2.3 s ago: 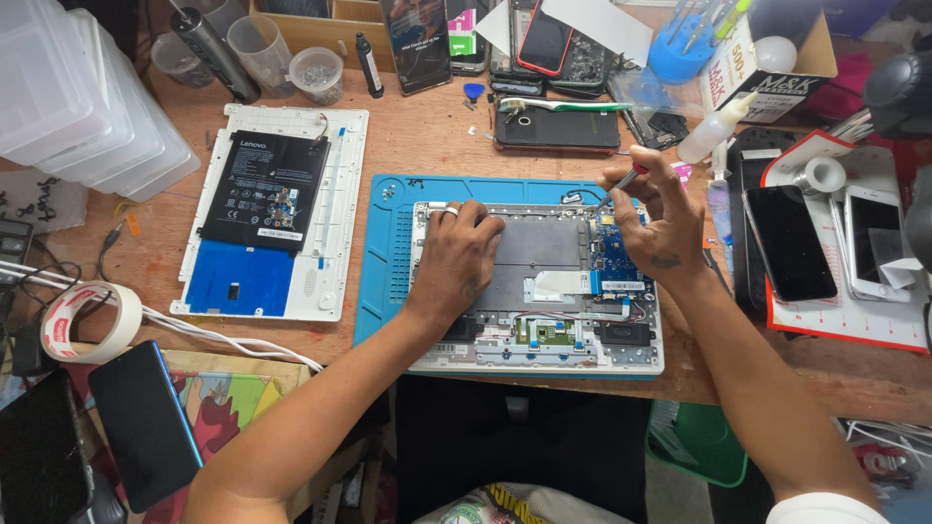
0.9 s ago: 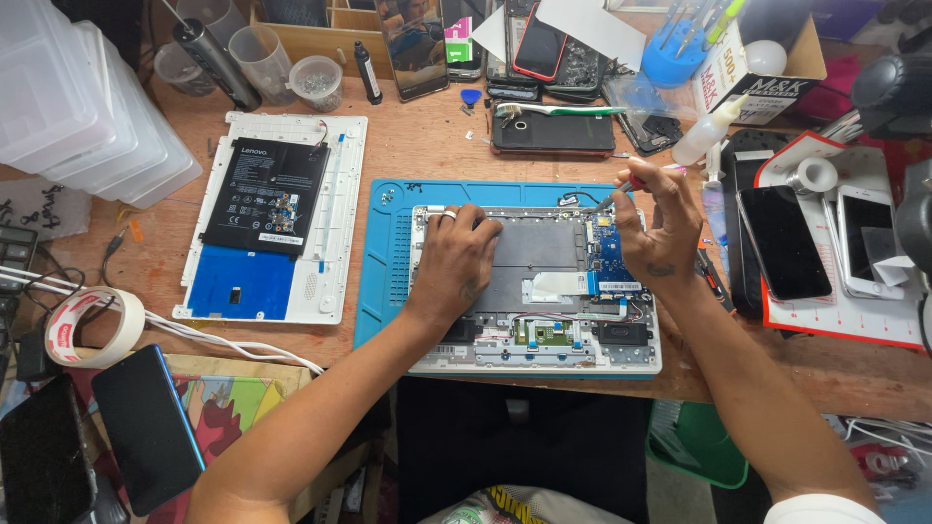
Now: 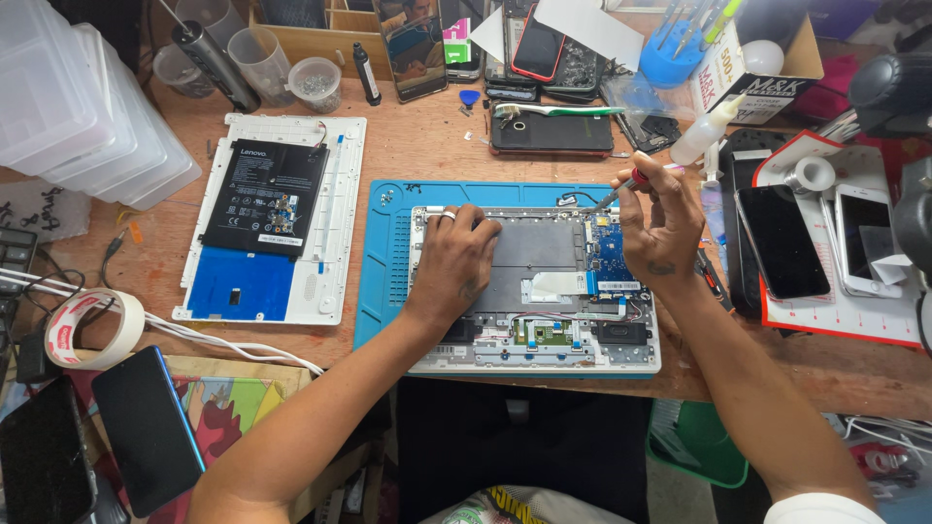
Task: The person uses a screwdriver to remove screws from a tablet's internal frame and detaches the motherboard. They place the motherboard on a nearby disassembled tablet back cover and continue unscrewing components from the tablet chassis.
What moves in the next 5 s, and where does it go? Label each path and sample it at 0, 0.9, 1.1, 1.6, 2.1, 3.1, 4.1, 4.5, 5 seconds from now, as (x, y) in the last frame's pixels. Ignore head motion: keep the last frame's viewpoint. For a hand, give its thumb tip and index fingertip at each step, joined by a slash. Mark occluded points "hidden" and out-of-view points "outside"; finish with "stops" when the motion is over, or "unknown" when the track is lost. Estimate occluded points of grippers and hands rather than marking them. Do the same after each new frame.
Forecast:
red-capped precision screwdriver: (622, 189) (622, 188) (624, 188) (623, 184) (629, 186) (611, 199) (672, 180) (693, 167) (672, 185)
left hand: (493, 240)/(496, 231) (493, 240)/(495, 231) (493, 239)/(495, 231) (493, 241)/(495, 230) (493, 240)/(496, 229) (485, 205)/(486, 201) (410, 190)/(420, 177) (474, 197)/(479, 187) (577, 229)/(575, 216)
right hand: (620, 192)/(635, 156) (611, 194)/(632, 161) (625, 186)/(642, 151) (617, 193)/(640, 152) (626, 189)/(652, 153) (619, 199)/(653, 163) (686, 173)/(720, 144) (695, 178)/(691, 137) (671, 193)/(663, 160)

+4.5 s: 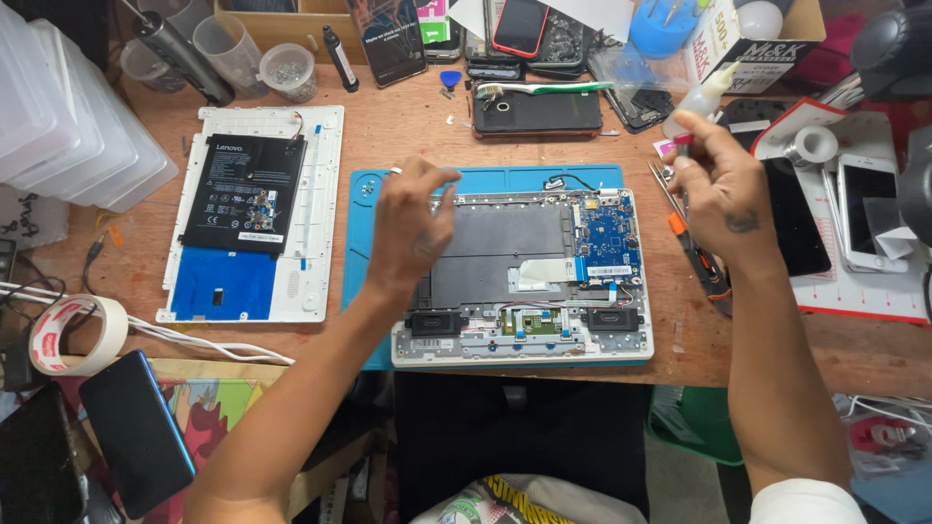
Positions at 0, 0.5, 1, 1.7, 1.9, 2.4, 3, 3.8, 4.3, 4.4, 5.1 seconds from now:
red-capped precision screwdriver: (679, 148) (659, 168) (654, 178) (641, 197) (637, 197) stops
left hand: (454, 190)/(459, 179) (563, 218)/(561, 204) (560, 213)/(566, 198) (561, 212)/(567, 194) (560, 212)/(569, 192) (561, 210)/(567, 196) (565, 202)/(561, 197) (569, 196)/(563, 195) (575, 193)/(566, 193) (576, 193)/(567, 193) (584, 194)/(571, 183)
right hand: (682, 160)/(676, 116) (657, 176)/(649, 142) (652, 186)/(642, 158) (624, 206)/(624, 192) (619, 212)/(626, 193) (610, 214)/(626, 192) (609, 216)/(624, 192) (612, 213)/(620, 188) stops

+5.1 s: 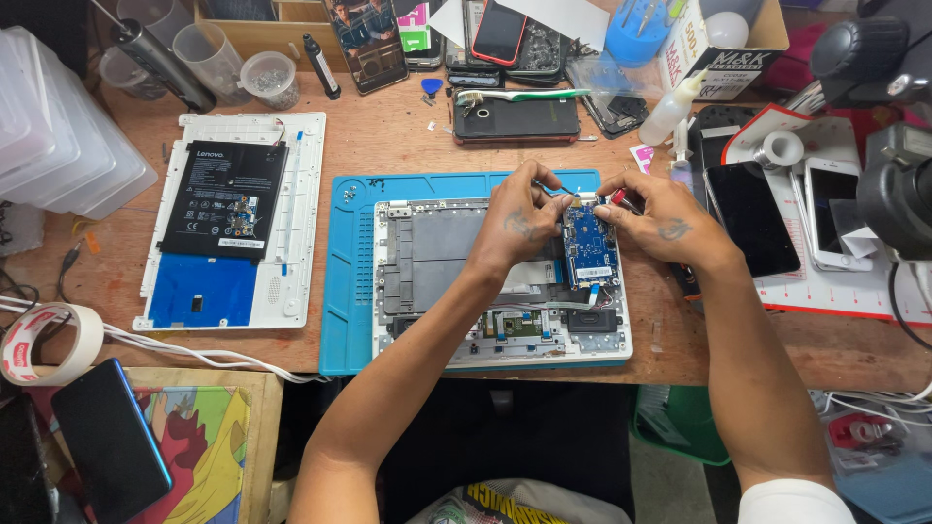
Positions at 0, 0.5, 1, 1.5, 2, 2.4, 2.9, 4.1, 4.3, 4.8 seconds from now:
red-capped precision screwdriver: (619, 198) (630, 189) (650, 181) (665, 193) (670, 195) (661, 203) (648, 206) stops
blue motherboard: (588, 240) (586, 235) (589, 226) (591, 222) (592, 218) (448, 169) (216, 197) stops
left hand: (570, 199)/(557, 188) (569, 191)/(555, 184) (566, 182)/(555, 176) (569, 182)/(563, 179) (573, 213)/(569, 210) (428, 162)/(428, 152) (179, 182)/(184, 180) (198, 192)/(166, 187) (208, 198)/(171, 187) (211, 202)/(181, 194)
right hand: (599, 213)/(603, 197) (604, 203)/(612, 194) (616, 187)/(618, 178) (628, 180)/(626, 182) (637, 175)/(631, 169) (630, 170)/(618, 168) (611, 180)/(603, 176) stops

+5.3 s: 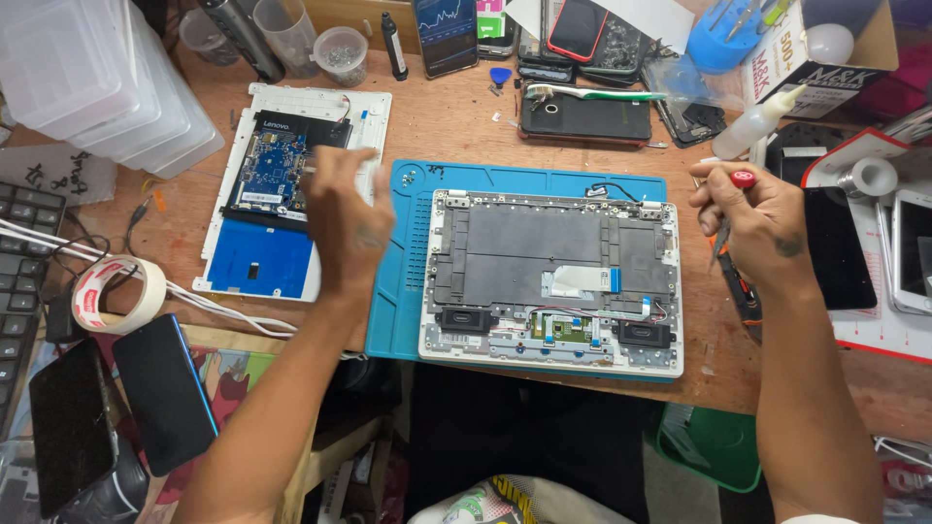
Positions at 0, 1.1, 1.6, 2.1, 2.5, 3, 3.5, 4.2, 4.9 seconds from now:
red-capped precision screwdriver: (730, 211) (737, 171) (701, 188) (699, 196) (695, 195) (675, 206) (628, 265) (569, 322) (548, 324)
left hand: (379, 174)/(373, 160) (515, 277)/(515, 259) (517, 274)/(517, 256) (555, 325)/(545, 290) (545, 390)/(556, 284) (545, 384)/(556, 289) (541, 379)/(533, 292) (538, 373)/(524, 316) (538, 373)/(521, 321)
right hand: (714, 174)/(696, 174) (717, 167)/(766, 144) (688, 188)/(747, 141) (683, 201)/(749, 149) (678, 204)/(744, 151) (660, 212)/(718, 162) (614, 270)/(657, 232) (553, 324)/(582, 296) (531, 330)/(558, 297)

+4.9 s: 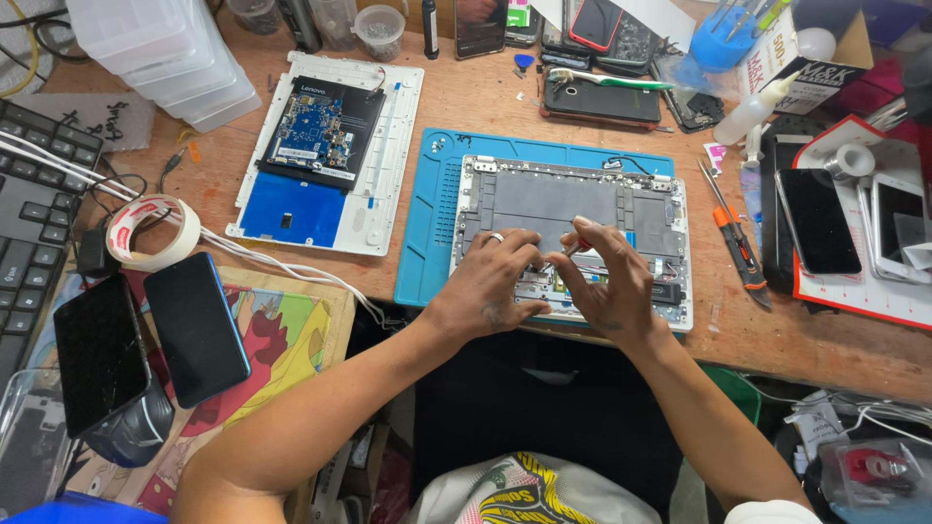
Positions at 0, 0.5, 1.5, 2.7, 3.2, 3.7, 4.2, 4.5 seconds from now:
left hand: (549, 315)/(535, 267) (547, 287)/(537, 261) (547, 275)/(542, 269) stops
right hand: (549, 262)/(579, 222) (546, 262)/(580, 226) (561, 260)/(577, 221) (567, 259)/(578, 222) (567, 260)/(585, 222) (564, 263)/(582, 228) (577, 259)/(598, 218) (573, 262)/(593, 222)

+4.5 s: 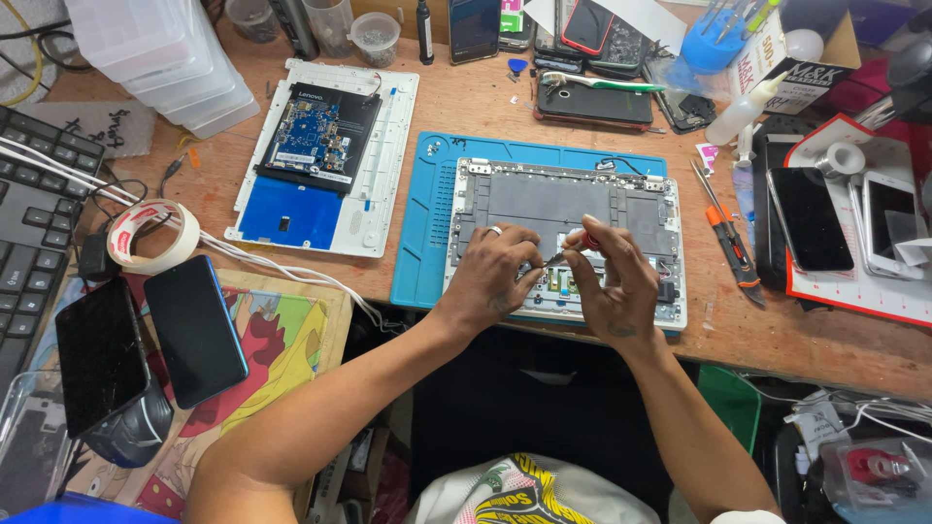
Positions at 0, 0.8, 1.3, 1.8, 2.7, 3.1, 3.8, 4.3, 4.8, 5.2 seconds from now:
red-capped precision screwdriver: (568, 252) (593, 244) (653, 234) (693, 223) (682, 238) (597, 272) (645, 259) (594, 276) (571, 267) (561, 268)
left hand: (543, 274)/(538, 268) (543, 274)/(537, 270) (541, 269)/(535, 270) (484, 145)/(479, 143) (490, 152)/(498, 148) (540, 283)/(541, 275) (529, 278)/(523, 269) (534, 287)/(532, 278) stops
right hand: (566, 260)/(584, 220) (596, 247)/(626, 208) (657, 236)/(698, 203) (696, 224)/(743, 195) (688, 242)/(730, 209) (593, 284)/(616, 249) (649, 264)/(681, 230) (595, 286)/(618, 251) (566, 276)/(583, 241) (546, 279)/(567, 243)

